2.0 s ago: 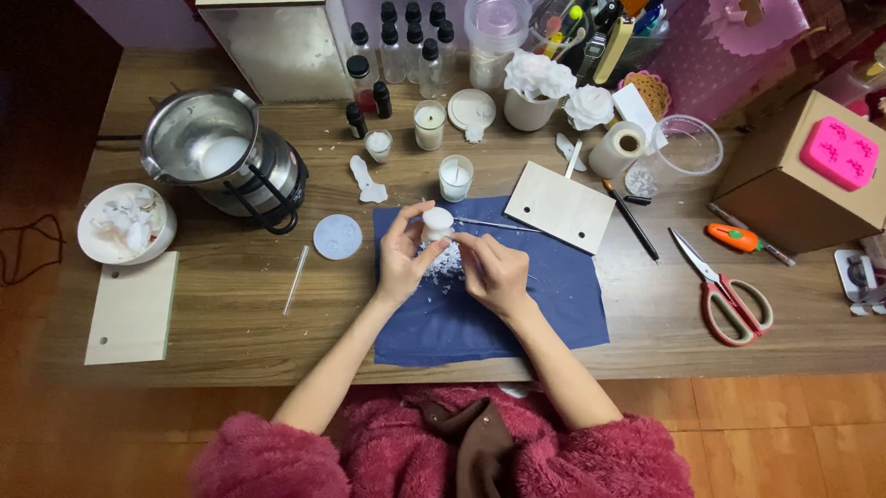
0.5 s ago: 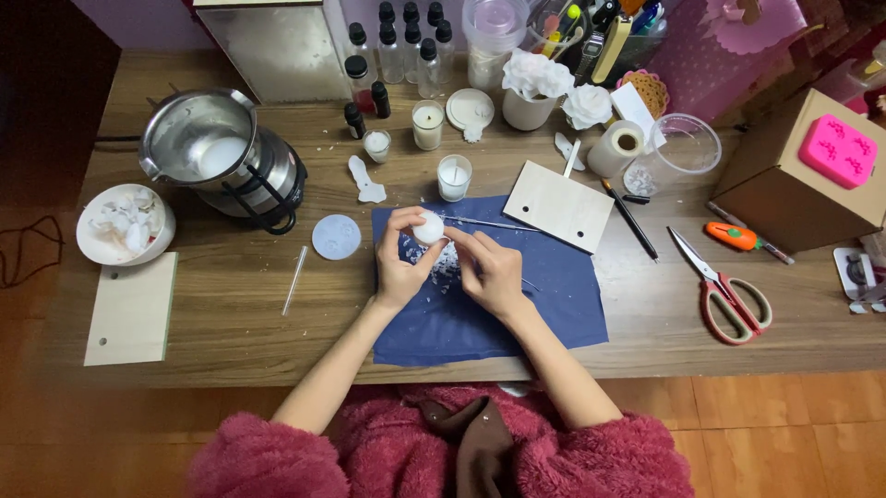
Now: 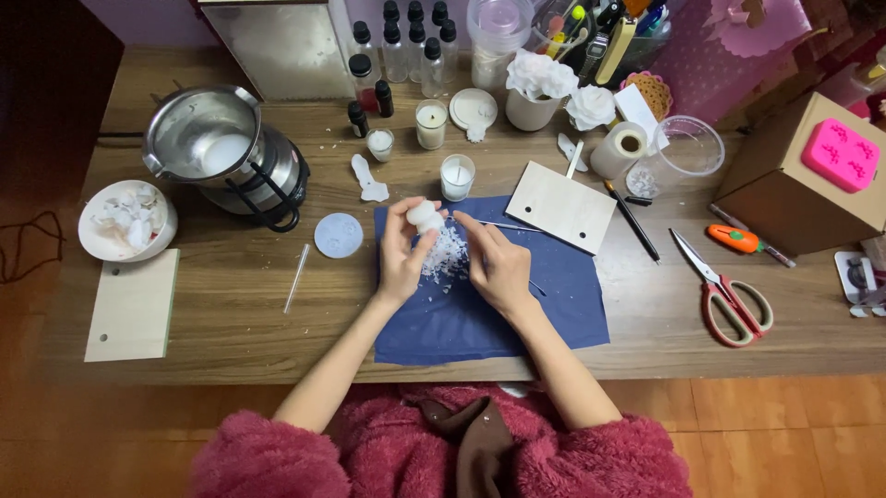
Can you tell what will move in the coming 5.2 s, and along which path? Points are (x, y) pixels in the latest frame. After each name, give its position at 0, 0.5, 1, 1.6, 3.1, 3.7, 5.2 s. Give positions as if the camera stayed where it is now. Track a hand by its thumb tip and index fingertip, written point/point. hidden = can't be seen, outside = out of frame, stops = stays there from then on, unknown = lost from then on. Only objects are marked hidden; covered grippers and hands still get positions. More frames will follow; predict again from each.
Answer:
small white carved wax candle: (425, 217) (431, 216) (440, 224) (449, 223) (437, 215) (431, 224) (426, 225)
left hand: (438, 231)/(424, 203) (420, 224)/(429, 188) (446, 234)/(445, 211) (446, 233)/(451, 207) (438, 223)/(434, 195) (423, 225)/(439, 204) (460, 245)/(432, 209)
right hand: (475, 235)/(455, 215) (466, 236)/(455, 225) (464, 243)/(462, 242) (458, 241)/(459, 232) (472, 231)/(469, 214) (478, 232)/(463, 229) (468, 245)/(455, 244)

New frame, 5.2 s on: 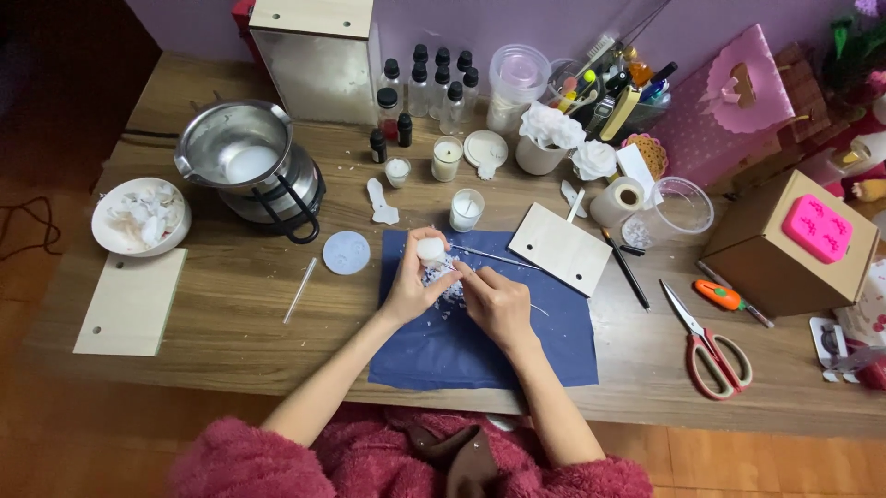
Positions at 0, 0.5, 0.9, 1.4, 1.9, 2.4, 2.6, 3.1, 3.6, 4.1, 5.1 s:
small white carved wax candle: (432, 252) (430, 256) (427, 258) (424, 263) (428, 253) (427, 259) (424, 263) (422, 266) (420, 267) (420, 263) (432, 258)
left hand: (462, 275)/(439, 238) (458, 268)/(438, 241) (457, 268)/(434, 247) (456, 266)/(434, 253) (456, 270)/(434, 239) (456, 272)/(436, 251) (455, 271)/(434, 255) (457, 269)/(436, 260) (457, 270)/(437, 266) (457, 270)/(438, 264) (456, 276)/(441, 244)

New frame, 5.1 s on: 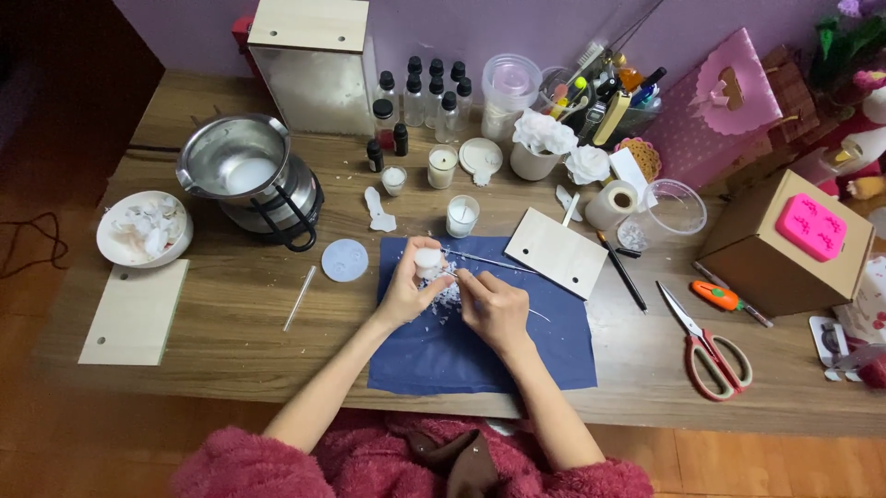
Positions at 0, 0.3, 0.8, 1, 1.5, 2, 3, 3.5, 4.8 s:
small white carved wax candle: (429, 263) (425, 264) (424, 269) (423, 269) (422, 270) (423, 260) (450, 262) (432, 250) (429, 267)
left hand: (453, 280)/(438, 249) (452, 275)/(436, 253) (452, 275)/(435, 260) (452, 275)/(436, 260) (454, 275)/(437, 267) (416, 258)/(421, 242) (444, 261)/(457, 244) (430, 260)/(436, 231) (451, 275)/(437, 257)

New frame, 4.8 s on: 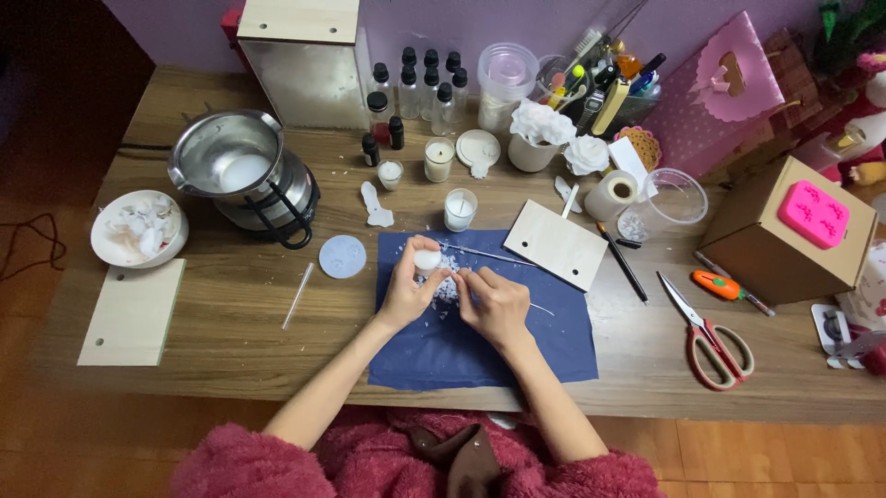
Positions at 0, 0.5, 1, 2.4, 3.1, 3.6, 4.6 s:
left hand: (450, 269)/(435, 251) (451, 267)/(435, 256) (451, 269)/(437, 243) (449, 271)/(437, 262) (449, 267)/(439, 258) (416, 240)/(438, 227) (436, 269)/(437, 234)

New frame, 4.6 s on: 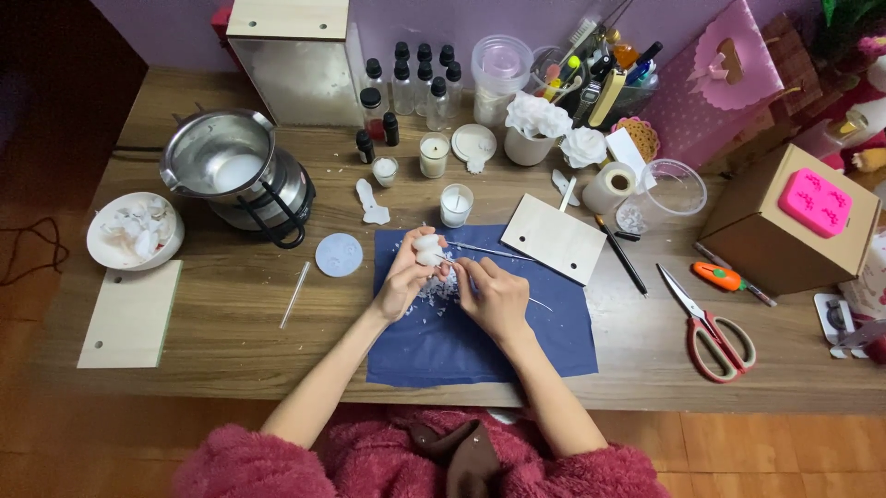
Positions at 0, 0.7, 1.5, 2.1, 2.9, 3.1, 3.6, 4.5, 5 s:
left hand: (432, 266)/(432, 231) (446, 265)/(437, 236) (446, 264)/(436, 246) (445, 263)/(434, 252) (444, 265)/(434, 244) (444, 264)/(434, 246) (446, 266)/(435, 254) (401, 232)/(423, 232) (412, 240)/(431, 235)

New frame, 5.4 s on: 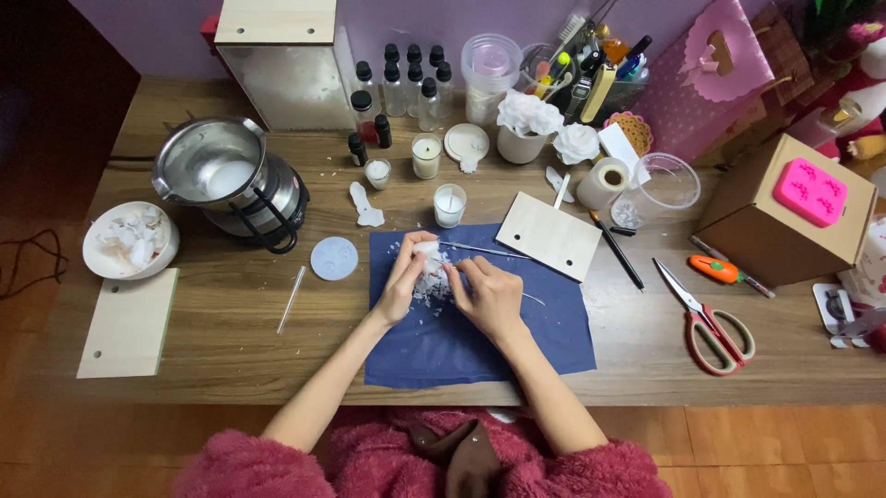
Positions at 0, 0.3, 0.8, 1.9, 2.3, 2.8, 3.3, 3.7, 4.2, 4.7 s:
small white carved wax candle: (428, 255) (427, 253) (427, 252) (422, 249) (424, 247) (419, 243) (424, 235) (412, 240) (415, 240) (431, 242)
left hand: (419, 252)/(433, 240) (422, 252)/(433, 237) (419, 248)/(430, 233) (429, 253)/(428, 220) (419, 248)/(425, 222) (412, 243)/(423, 218) (424, 242)/(422, 221) (395, 229)/(420, 240) (407, 233)/(422, 236) (431, 254)/(425, 244)
right hand: (449, 267)/(457, 273) (454, 263)/(460, 270) (457, 261)/(465, 267) (458, 263)/(461, 266) (461, 259)/(456, 260) (458, 263)/(447, 255) (456, 267)/(445, 237) (460, 260)/(457, 247) (450, 261)/(441, 256) (453, 259)/(448, 257)

